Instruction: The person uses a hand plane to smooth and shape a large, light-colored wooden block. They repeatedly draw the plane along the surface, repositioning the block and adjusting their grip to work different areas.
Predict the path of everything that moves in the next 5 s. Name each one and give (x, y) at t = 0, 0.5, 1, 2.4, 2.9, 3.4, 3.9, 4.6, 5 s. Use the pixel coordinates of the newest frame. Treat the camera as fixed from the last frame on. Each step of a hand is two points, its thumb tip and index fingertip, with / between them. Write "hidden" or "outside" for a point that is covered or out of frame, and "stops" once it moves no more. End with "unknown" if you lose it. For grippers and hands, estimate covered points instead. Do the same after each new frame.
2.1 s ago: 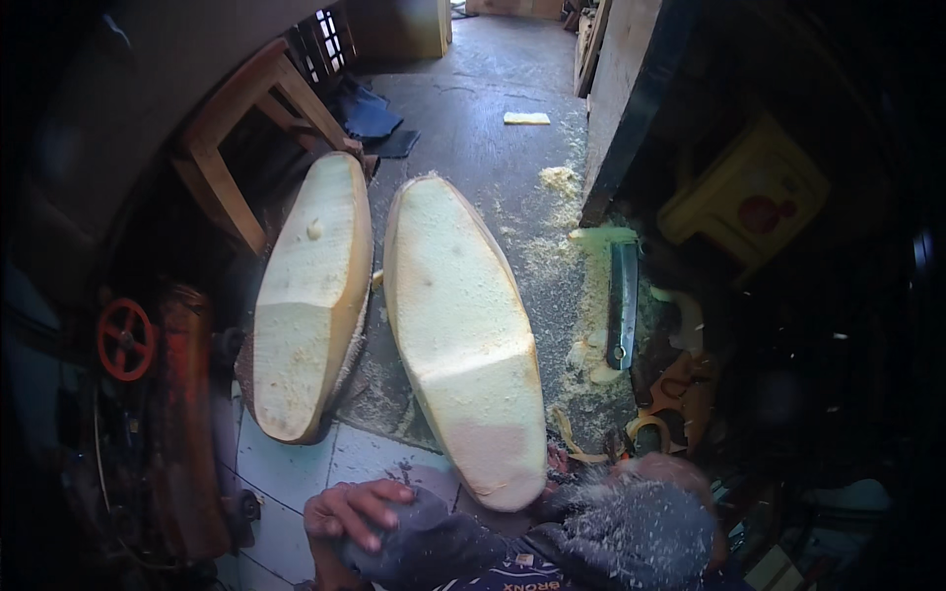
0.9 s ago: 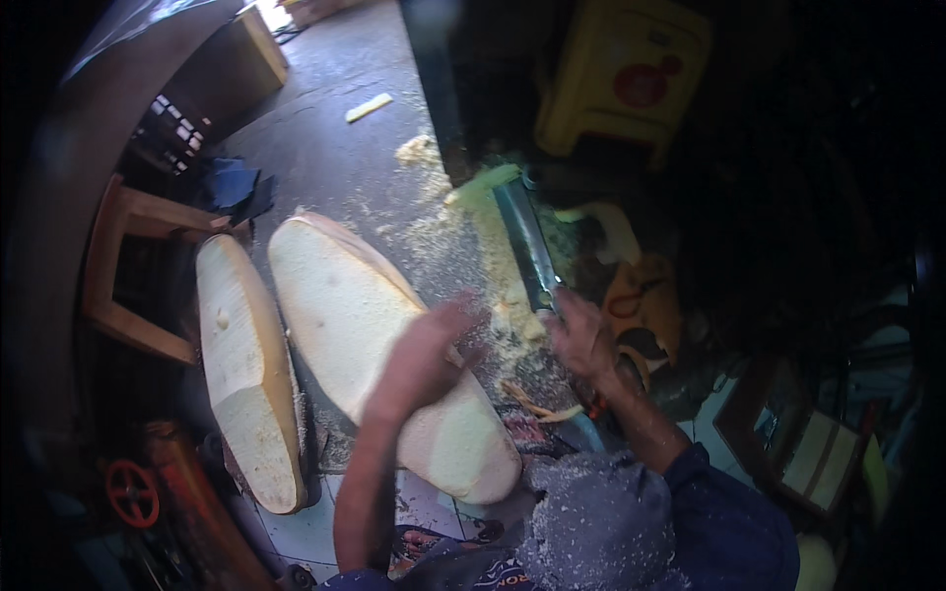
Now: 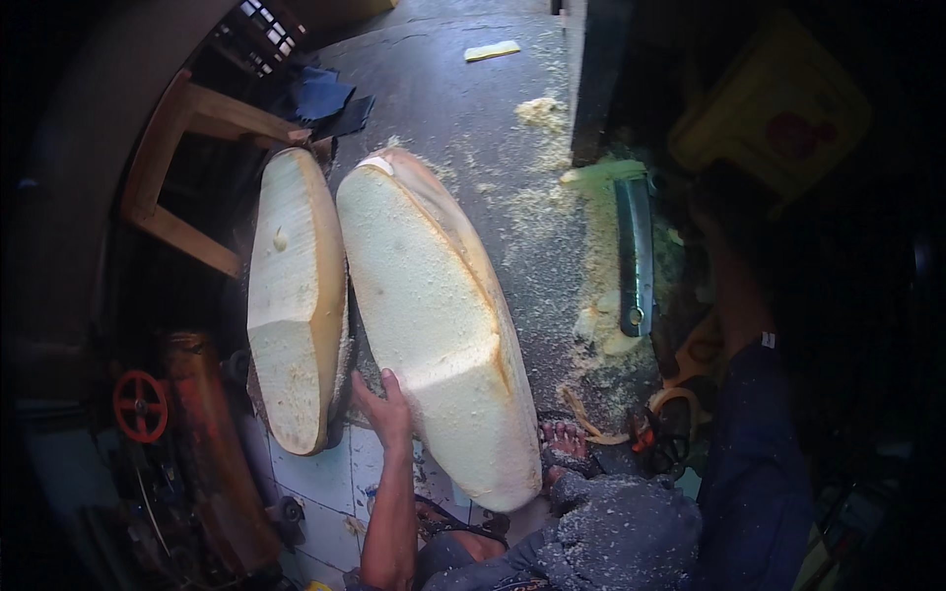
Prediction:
large pale seat-shaped block: (440, 325) (446, 334) (437, 355) (437, 356) (436, 356) (427, 337) (418, 325) (415, 312) (417, 314)
flat metal rasp plane: hidden hidden hidden (644, 198) (438, 263) (442, 275) (391, 223) (453, 285) (450, 284)
angular pale foam offcut: hidden hidden hidden (600, 228) (655, 253) stops
left hand: (397, 374)/(375, 369) (404, 398)/(411, 394) (521, 450)/(498, 414) (416, 334)/(389, 311) (413, 336)/(388, 306) (416, 342)/(395, 309) (413, 344)/(395, 313) stops
right hand: (690, 185)/(699, 174) (703, 206)/(711, 196) (696, 204)/(703, 193) (656, 278)/(673, 218) (480, 311)/(480, 275) (449, 320)/(445, 292) (405, 271)/(401, 248) (442, 307)/(436, 277) (442, 313)/(438, 285)

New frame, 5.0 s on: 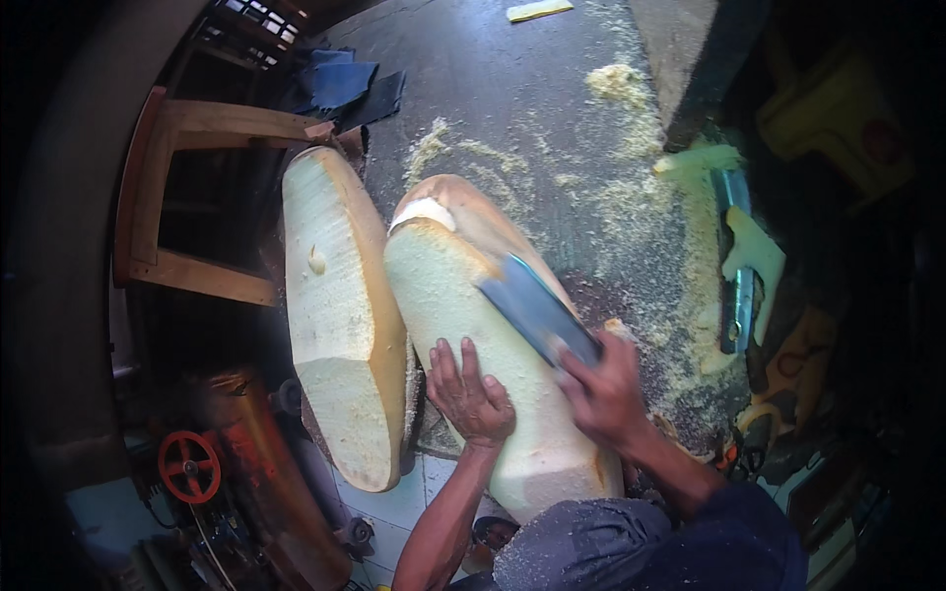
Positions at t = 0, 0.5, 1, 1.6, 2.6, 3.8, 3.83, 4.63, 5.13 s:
flat metal rasp plane: (541, 313) (539, 317) (511, 270) (439, 215) (497, 266) (445, 212) (454, 218) (441, 201) (443, 194)
left hand: (488, 376)/(463, 341) (490, 376)/(467, 340) (490, 371)/(467, 336) (487, 370)/(463, 333) (489, 370)/(468, 333) (486, 369)/(465, 331) (485, 370)/(464, 332) (488, 365)/(468, 326) (493, 365)/(475, 324)
right hand: (533, 349)/(526, 315) (535, 353)/(524, 322) (512, 315)/(504, 283) (462, 267)/(453, 240) (520, 322)/(511, 288) (471, 270)/(466, 243) (469, 266)/(464, 241) (465, 250)/(460, 229) (485, 253)/(483, 229)

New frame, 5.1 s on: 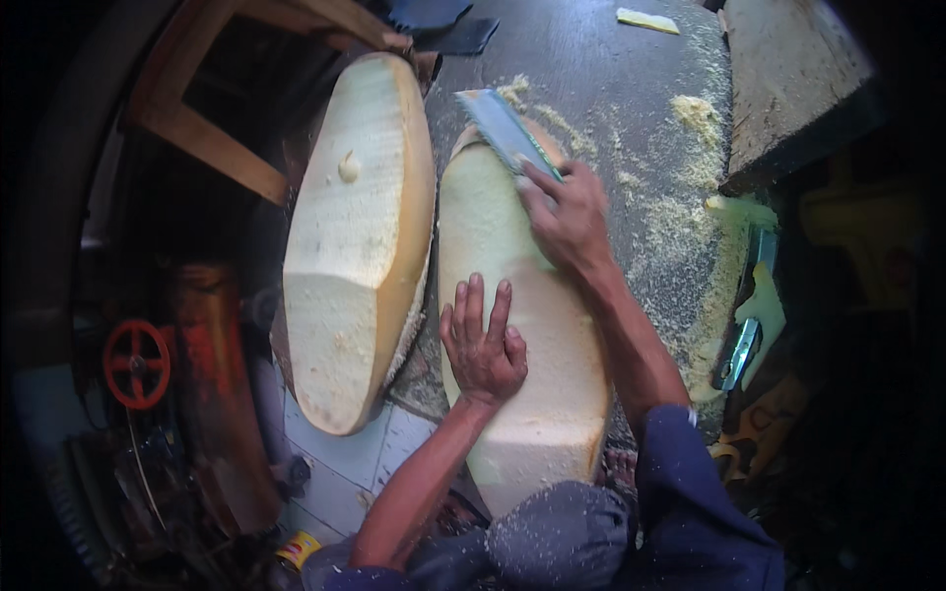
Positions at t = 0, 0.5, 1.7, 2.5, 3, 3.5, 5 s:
flat metal rasp plane: (514, 145) (571, 193) (538, 140) (522, 141) (494, 133) (544, 193) (571, 257)
right hand: (537, 217)/(540, 194) (591, 266)/(591, 242) (567, 206)/(568, 183) (542, 207)/(541, 180) (513, 193)/(515, 167) (559, 259)/(560, 231) (579, 326)/(580, 292)

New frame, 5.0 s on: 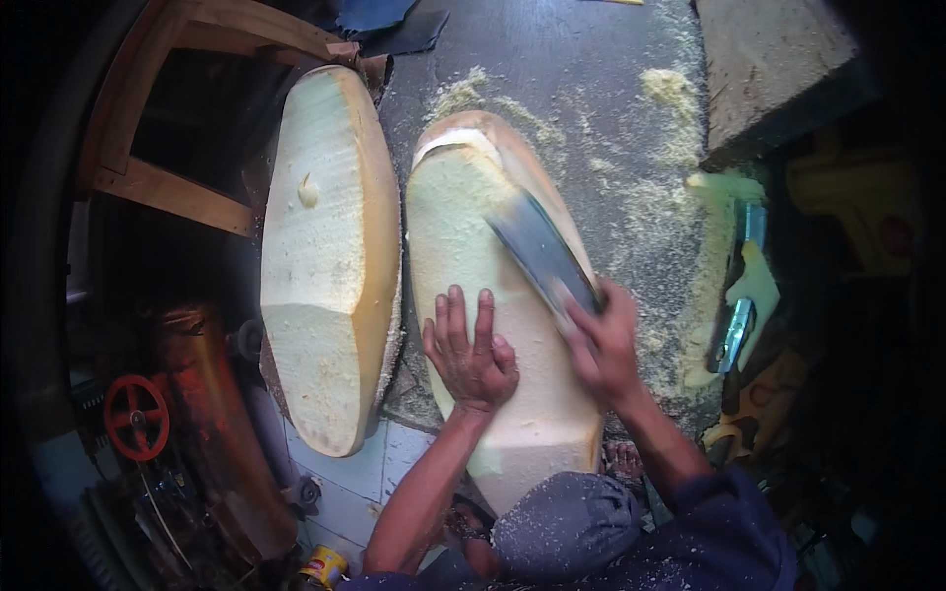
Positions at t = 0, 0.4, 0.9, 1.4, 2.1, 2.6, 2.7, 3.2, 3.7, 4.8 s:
large pale seat-shaped block: (506, 303) (504, 305) (503, 303) (501, 304) (502, 300) (503, 304) (502, 302) (497, 312) (499, 322) (499, 311)
flat metal rasp plane: (547, 259) (569, 289) (508, 202) (453, 139) (545, 244) (562, 250) (565, 267) (563, 252) (515, 171) (566, 263)
right hand: (562, 329)/(559, 294) (565, 327)/(562, 291) (531, 267)/(525, 236) (464, 195)/(462, 168) (551, 289)/(548, 257) (561, 321)/(569, 280) (567, 337)/(572, 294) (571, 310)/(565, 284) (546, 247)/(538, 221) (575, 310)/(567, 280)

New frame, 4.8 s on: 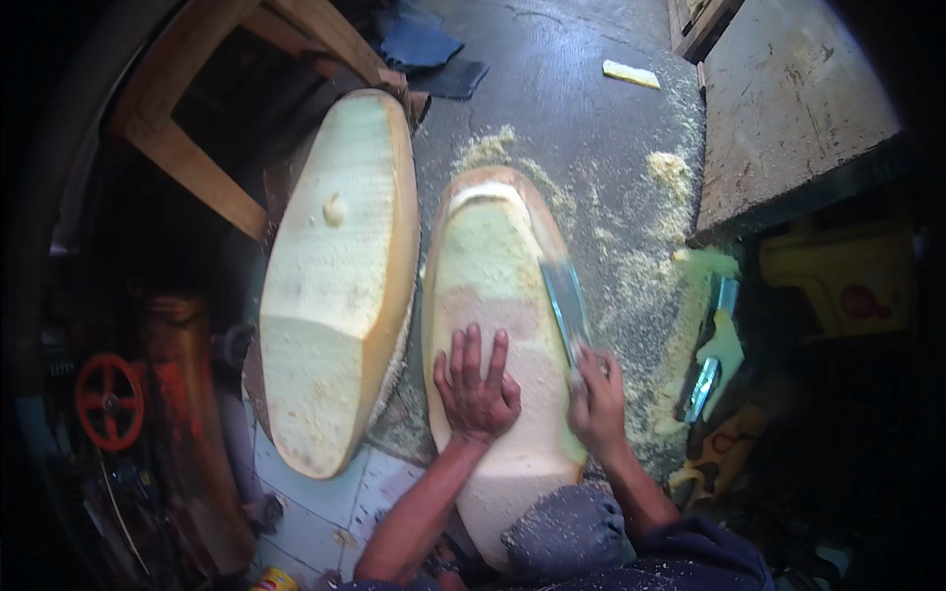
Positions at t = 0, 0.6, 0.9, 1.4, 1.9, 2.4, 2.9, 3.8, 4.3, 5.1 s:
large pale seat-shaped block: (500, 355) (505, 353) (504, 347) (510, 353) (513, 361) (508, 383) (515, 359) (508, 349) (505, 344) (505, 338)
flat metal rasp plane: (566, 318) (508, 195) (566, 299) (540, 248) (533, 229) (580, 329) (600, 392) (581, 306) (572, 356) (565, 380)
left hand: (501, 377)/(500, 332) (494, 373)/(492, 330) (496, 373)/(493, 330) (498, 370)/(498, 326) (497, 369)/(497, 325) (499, 359)/(498, 315) (505, 297)/(499, 255) (486, 294)/(482, 251) (480, 293)/(478, 250) (476, 297)/(472, 254)
right hand: (569, 360)/(565, 332) (515, 255)/(516, 235) (561, 342)/(562, 316) (553, 309)/(550, 281) (559, 317)/(559, 295) (589, 397)/(588, 367) (605, 419)/(604, 386) (587, 390)/(587, 359) (578, 426)/(580, 398) (575, 443)/(577, 414)

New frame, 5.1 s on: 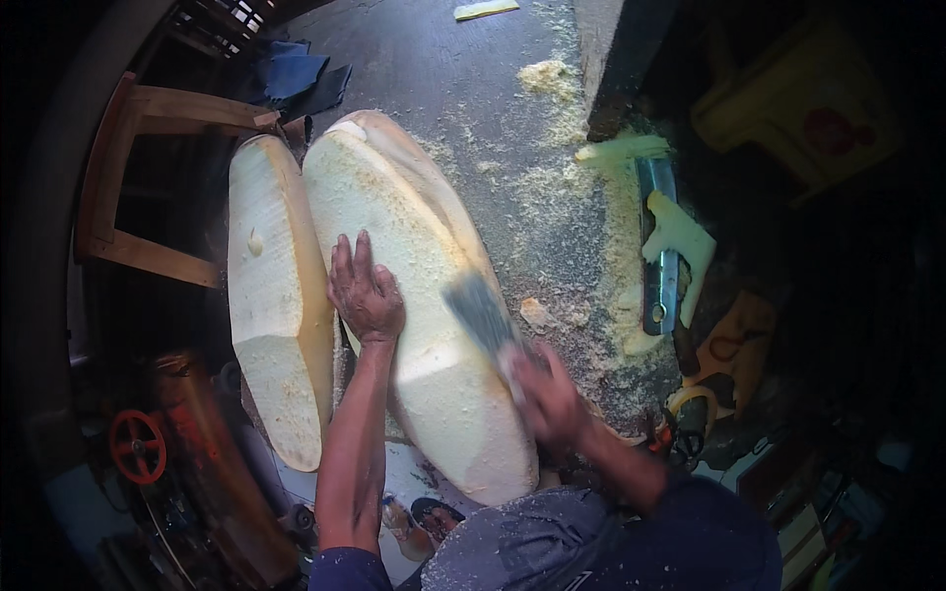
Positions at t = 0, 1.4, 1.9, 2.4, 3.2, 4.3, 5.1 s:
flat metal rasp plane: (485, 322) (478, 259) (473, 241) (480, 328) (472, 313) (475, 242) (474, 290)
right hand: (519, 386)/(507, 355) (508, 329)/(499, 296) (507, 337)/(500, 301) (512, 388)/(499, 356) (508, 374)/(494, 338) (502, 336)/(495, 301) (504, 359)/(495, 323)

